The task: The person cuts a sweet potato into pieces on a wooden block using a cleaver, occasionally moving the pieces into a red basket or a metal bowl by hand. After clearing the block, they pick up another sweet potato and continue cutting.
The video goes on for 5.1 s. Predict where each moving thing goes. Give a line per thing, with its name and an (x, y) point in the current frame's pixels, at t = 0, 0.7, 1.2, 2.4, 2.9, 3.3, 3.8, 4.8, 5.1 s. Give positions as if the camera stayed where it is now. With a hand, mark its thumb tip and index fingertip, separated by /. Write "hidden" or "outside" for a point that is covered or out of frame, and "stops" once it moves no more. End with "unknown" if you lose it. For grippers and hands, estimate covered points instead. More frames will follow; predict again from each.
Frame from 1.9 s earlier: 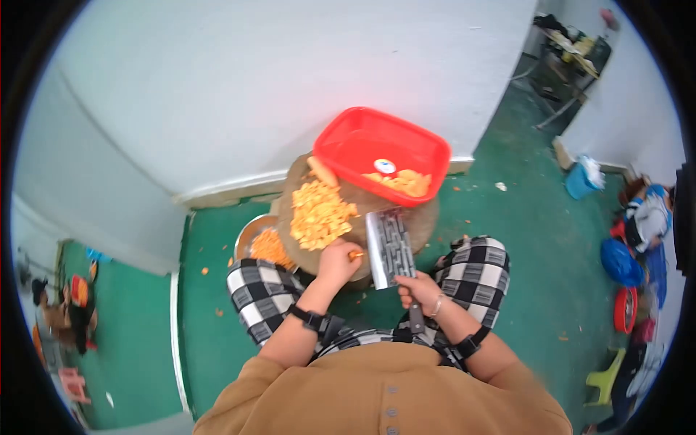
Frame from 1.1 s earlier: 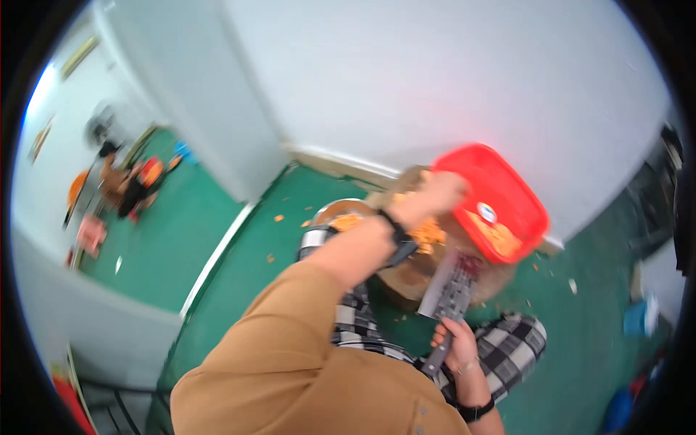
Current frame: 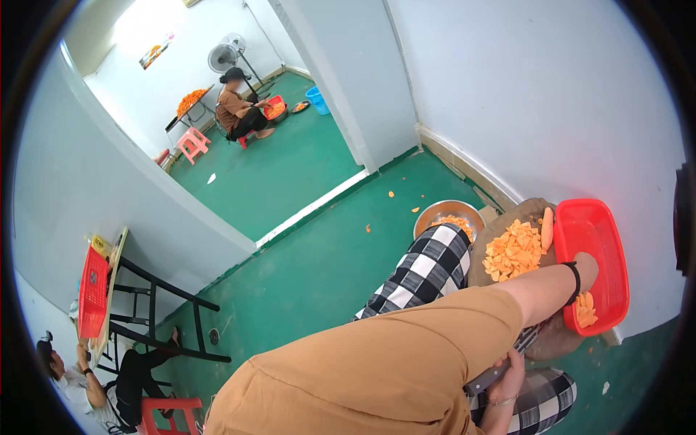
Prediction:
steel cleaver with dark handle: (525, 340) (523, 332) (519, 330) (519, 323) (521, 323) (523, 321) (523, 319) (524, 324) (519, 330)
sweet potato slice: hidden hidden hidden (490, 263) (493, 293) (501, 301) (499, 294) stops
left hand: (583, 286)/(583, 278) (586, 289)/(584, 276) (582, 287)/(585, 278) (498, 274)/(496, 271) (486, 294)/(486, 291) (492, 302)/(491, 300) (493, 294)/(491, 292) (493, 297)/(493, 285) (488, 305)/(488, 293)
right hand: (510, 346)/(509, 350) (512, 341)/(512, 344) (513, 340)/(513, 343) (517, 338)/(511, 342) (521, 339)/(514, 344) (519, 338)/(511, 346) (522, 337)/(514, 342) (524, 342)/(511, 356) (514, 351)/(508, 355)

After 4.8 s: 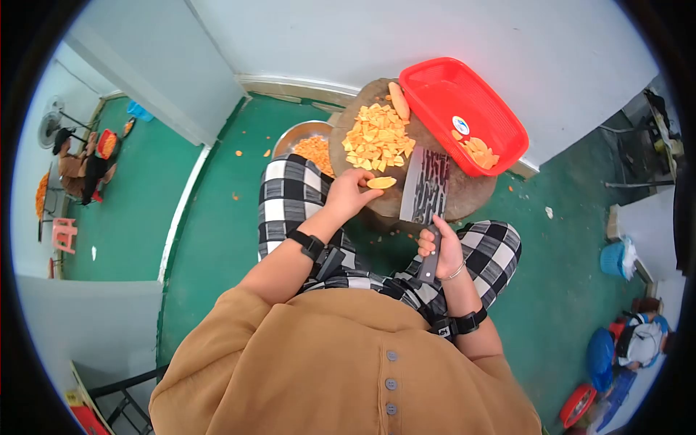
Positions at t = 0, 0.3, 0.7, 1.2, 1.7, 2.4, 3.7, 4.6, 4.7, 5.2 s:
steel cleaver with dark handle: (425, 199) (424, 207) (405, 216) (400, 216) (400, 218) (403, 208) (394, 218) (418, 205) (419, 205) (427, 208)
left hand: (377, 190)/(370, 179) (376, 200)/(369, 189) (371, 203)/(368, 189) (371, 202)/(375, 192) (372, 201)/(372, 194) (371, 200)/(373, 190) (370, 200)/(370, 194) (377, 202)/(383, 188) (376, 200)/(382, 187) (388, 198)/(396, 190)
right hand: (437, 214)/(432, 234) (431, 229)/(429, 235) (413, 257)/(422, 241) (411, 258)/(418, 236) (412, 262)/(420, 242) (410, 249)/(419, 232) (408, 259)/(415, 242) (431, 241)/(435, 235) (431, 242)/(435, 237) (446, 245)/(446, 256)

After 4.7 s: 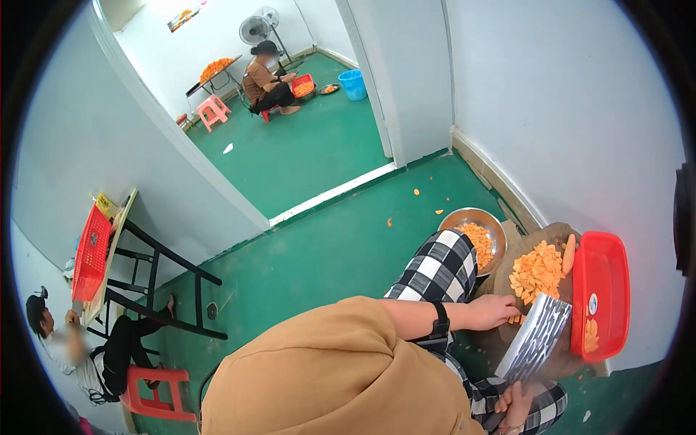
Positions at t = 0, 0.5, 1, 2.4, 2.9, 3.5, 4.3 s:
steel cleaver with dark handle: (530, 348) (531, 354) (529, 355) (531, 349) (534, 350) (541, 356) (545, 358)
left hand: (505, 321)/(516, 315) (514, 326)/(522, 324) (520, 308)/(527, 305) (538, 286)/(545, 284) (542, 281)/(551, 276) (572, 275)/(576, 272) (589, 310)/(592, 303)
right hand: (515, 381)/(519, 379) (520, 390)/(512, 398) (517, 391)/(514, 392) (522, 380)/(517, 379) (524, 376)/(520, 378) stops

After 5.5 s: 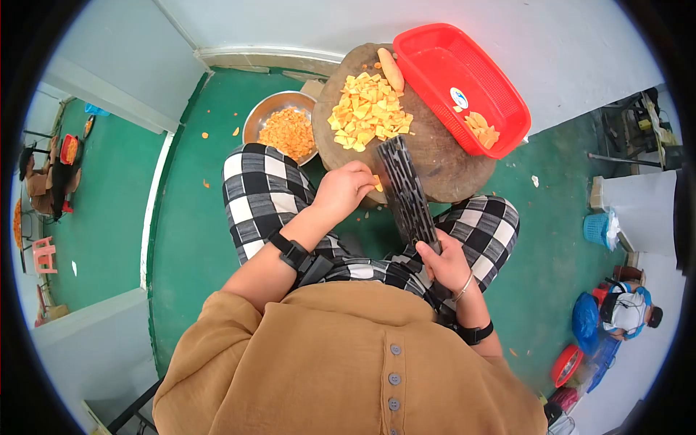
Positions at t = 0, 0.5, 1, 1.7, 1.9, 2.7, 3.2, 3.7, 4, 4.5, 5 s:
steel cleaver with dark handle: (412, 207) (415, 209) (406, 220) (401, 216) (402, 210) (436, 205) (434, 220) (423, 155) (414, 149) (420, 152) (422, 154)
sweet potato slice: (376, 183) (381, 185) (377, 186) (380, 184) (377, 185) (380, 155) hidden hidden hidden hidden hidden
left hand: (371, 189)/(374, 183) (377, 193)/(374, 186) (374, 193)/(373, 183) (375, 193)/(371, 187) (375, 190)/(372, 184) (377, 157)/(375, 153) (477, 109)/(555, 190) unknown
right hand: (419, 245)/(418, 244) (423, 259)/(427, 240) (417, 270)/(424, 247) (412, 267)/(421, 241) (413, 258)/(420, 235) (443, 242)/(443, 239) (442, 237)/(443, 236) (417, 223)/(419, 223) (432, 214)/(435, 214) (444, 214)/(447, 215) (447, 220)/(449, 222)

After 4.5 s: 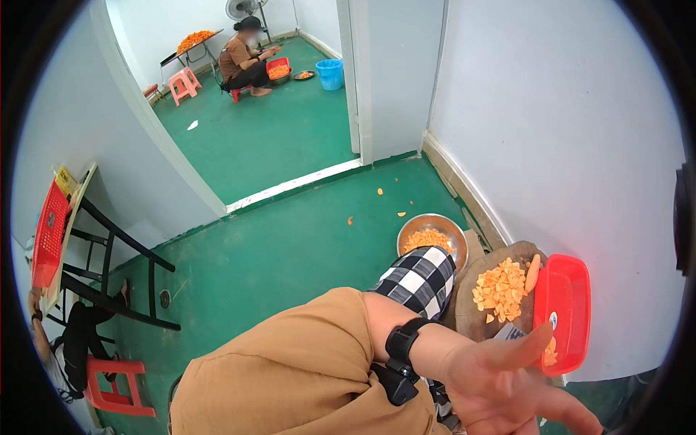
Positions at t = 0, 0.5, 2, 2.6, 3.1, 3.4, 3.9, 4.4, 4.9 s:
steel cleaver with dark handle: (510, 334) (509, 336) (495, 357) stops
left hand: (547, 319)/outside (550, 330)/outside (443, 264)/(443, 257) (443, 265)/(445, 258) unknown

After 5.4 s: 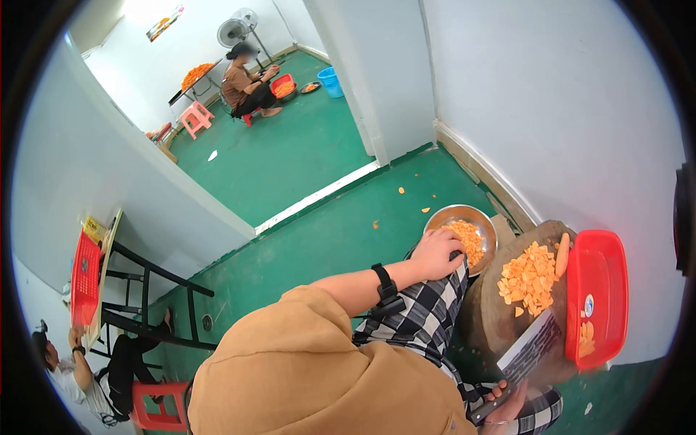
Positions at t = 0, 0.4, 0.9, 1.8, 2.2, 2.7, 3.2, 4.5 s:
steel cleaver with dark handle: (523, 355) (526, 358) (533, 366) (535, 368) (529, 364) (523, 362) (514, 356) (504, 356)
sweet potato slice: hidden hidden hidden hidden (541, 307) (501, 329) stops
left hand: (459, 257)/(461, 251) (501, 260)/(496, 252) (580, 314)/(584, 308) (573, 306)/(576, 298) (540, 298)/(546, 296) (501, 317)/(508, 314) (495, 331)/(501, 327) (490, 334)/(495, 326)
right hand: (529, 377)/(515, 375) (519, 376)/(513, 376) (522, 388)/(517, 386) (525, 393)/(521, 386) (522, 387)/(516, 384) (518, 381)/(514, 383) (496, 383)/(499, 379) (486, 386)/(500, 378)

